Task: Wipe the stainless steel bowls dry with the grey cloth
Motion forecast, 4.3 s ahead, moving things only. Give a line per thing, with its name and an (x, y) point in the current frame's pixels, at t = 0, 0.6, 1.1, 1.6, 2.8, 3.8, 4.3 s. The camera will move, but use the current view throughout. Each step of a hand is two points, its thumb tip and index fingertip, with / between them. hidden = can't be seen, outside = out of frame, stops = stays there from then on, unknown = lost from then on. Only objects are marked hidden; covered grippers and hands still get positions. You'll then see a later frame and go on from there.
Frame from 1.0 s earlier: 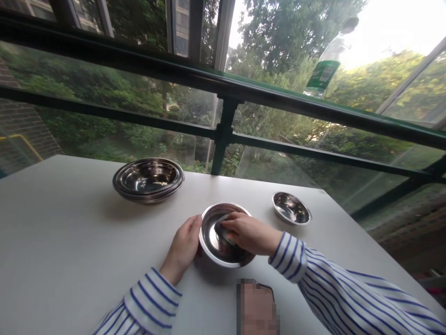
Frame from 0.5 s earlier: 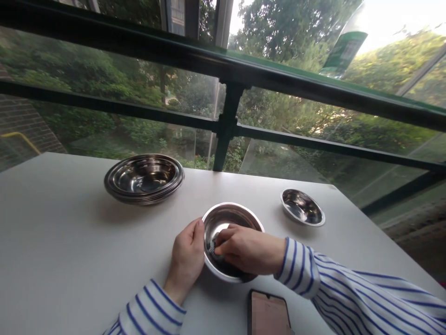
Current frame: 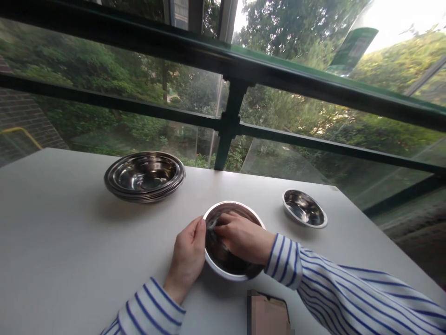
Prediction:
stainless steel bowl: (235, 240) (237, 239) (237, 240) (237, 242) (236, 258) (235, 253) (235, 251)
small grey cloth: (213, 227) (225, 223) (212, 228) (237, 248) (227, 235) (211, 252) (215, 230)
left hand: (209, 220)/(215, 223) (211, 220)/(218, 221) (211, 219)/(217, 220) (211, 219)/(217, 222) (207, 229)/(207, 220) (207, 226)/(210, 219) (207, 225)/(209, 217)
right hand: (221, 238)/(220, 241) (225, 228)/(224, 232) (223, 240)/(220, 243) (246, 255)/(242, 256) (233, 242)/(232, 244) (223, 258)/(224, 263) (219, 242)/(218, 244)

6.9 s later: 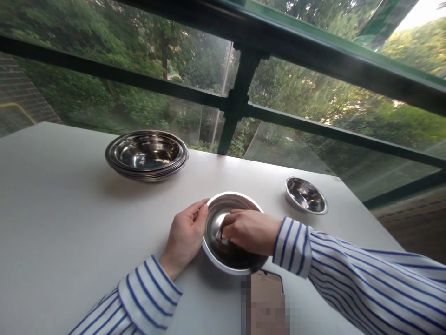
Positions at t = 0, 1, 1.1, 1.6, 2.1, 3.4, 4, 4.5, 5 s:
small grey cloth: (222, 234) (222, 214) (217, 210) (217, 212) (219, 212) (208, 230) (226, 232) (210, 228) (236, 236)
right hand: (229, 233)/(229, 239) (226, 221)/(225, 223) (224, 222)/(224, 224) (225, 223)/(224, 227) (224, 219)/(224, 222) (216, 238)/(215, 240) (237, 243)/(223, 243) (218, 232)/(212, 234) (242, 238)/(239, 239)

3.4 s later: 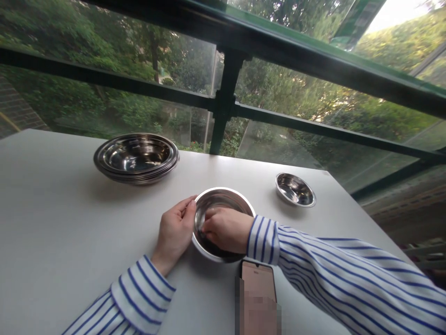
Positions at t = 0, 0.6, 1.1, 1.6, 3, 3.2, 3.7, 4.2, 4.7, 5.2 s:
small grey cloth: (202, 230) (220, 231) (204, 227) (230, 234) (211, 237) (227, 237) (216, 211) (207, 231) (208, 195) (226, 209)
right hand: (210, 237)/(209, 240) (230, 241)/(217, 242) (212, 232)/(206, 233) (235, 235)/(233, 237) (221, 236)/(211, 241) (235, 236)/(225, 243) (219, 213)/(219, 214) (209, 236)/(201, 234) (212, 194)/(208, 188) (227, 217)/(226, 219)

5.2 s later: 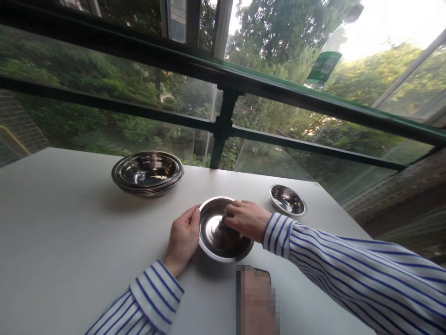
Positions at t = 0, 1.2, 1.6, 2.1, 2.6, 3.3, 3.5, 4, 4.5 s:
stainless steel bowl: (225, 229) (221, 225) (224, 223) (219, 219) (222, 220) (221, 219) (219, 219) (219, 218) (218, 215)
small grey cloth: (226, 218) (242, 240) (212, 248) (216, 243) (233, 240) (218, 241) (233, 237) (229, 239) (222, 237)
left hand: (202, 211)/(205, 206) (195, 218)/(199, 214) (201, 222)/(203, 216) (197, 222)/(198, 216) (199, 223)/(200, 217) (198, 223)/(198, 217) (196, 222)/(198, 216) (197, 220)/(200, 215) (209, 230)/(204, 212)
right hand: (227, 225)/(227, 227) (251, 260)/(235, 248) (220, 268)/(210, 259) (225, 259)/(216, 249) (230, 259)/(221, 248) (223, 258)/(214, 247) (235, 255)/(226, 245) (234, 254)/(224, 243) (230, 253)/(220, 242)

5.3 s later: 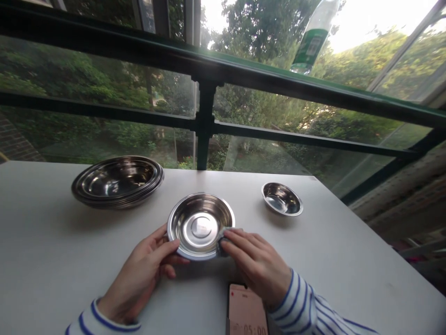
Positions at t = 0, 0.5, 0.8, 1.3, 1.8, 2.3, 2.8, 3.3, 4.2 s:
small grey cloth: (226, 239) (221, 243) (224, 240) (217, 254) (225, 240) (225, 244) (227, 239) (229, 220) (232, 214)
left hand: (188, 241)/(186, 223) (184, 242)/(177, 218) (185, 242)/(175, 217) (185, 244)/(175, 219) (182, 240)/(173, 218) (182, 241)/(174, 219) (180, 239)/(175, 218) (182, 238)/(177, 217) (183, 237)/(181, 217)
right hand: (232, 260)/(218, 249) (233, 261)/(218, 248) (233, 262)/(219, 247) (231, 268)/(216, 254) (238, 259)/(222, 245) (237, 255)/(221, 243) (230, 256)/(224, 233) (234, 231)/(223, 222) (235, 218)/(228, 220)

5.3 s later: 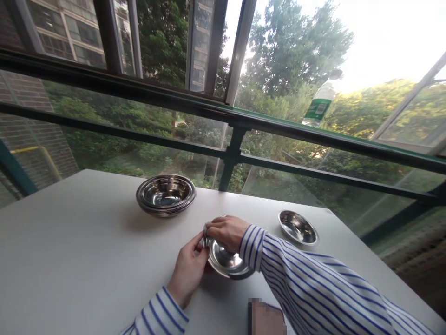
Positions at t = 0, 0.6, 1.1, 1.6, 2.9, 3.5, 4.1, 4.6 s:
stainless steel bowl: (231, 251) (232, 250) (232, 245) (228, 240) (234, 241) (232, 241) (235, 243) (235, 247)
small grey cloth: (207, 233) (209, 231) (215, 221) (206, 227) (216, 254) (211, 253) (201, 243) (205, 235)
left hand: (212, 244)/(210, 230) (214, 244)/(212, 231) (216, 243)/(217, 233) (209, 240)/(213, 232) (203, 235)/(214, 232) (205, 237)/(217, 235) (204, 237)/(215, 239) (204, 236)/(213, 239)
right hand: (211, 237)/(209, 238) (214, 237)/(210, 237) (218, 221)/(213, 222) (212, 237)/(208, 239) (215, 269)/(222, 271) (211, 270)/(217, 273) (202, 262)/(201, 258) (211, 243)/(202, 243)

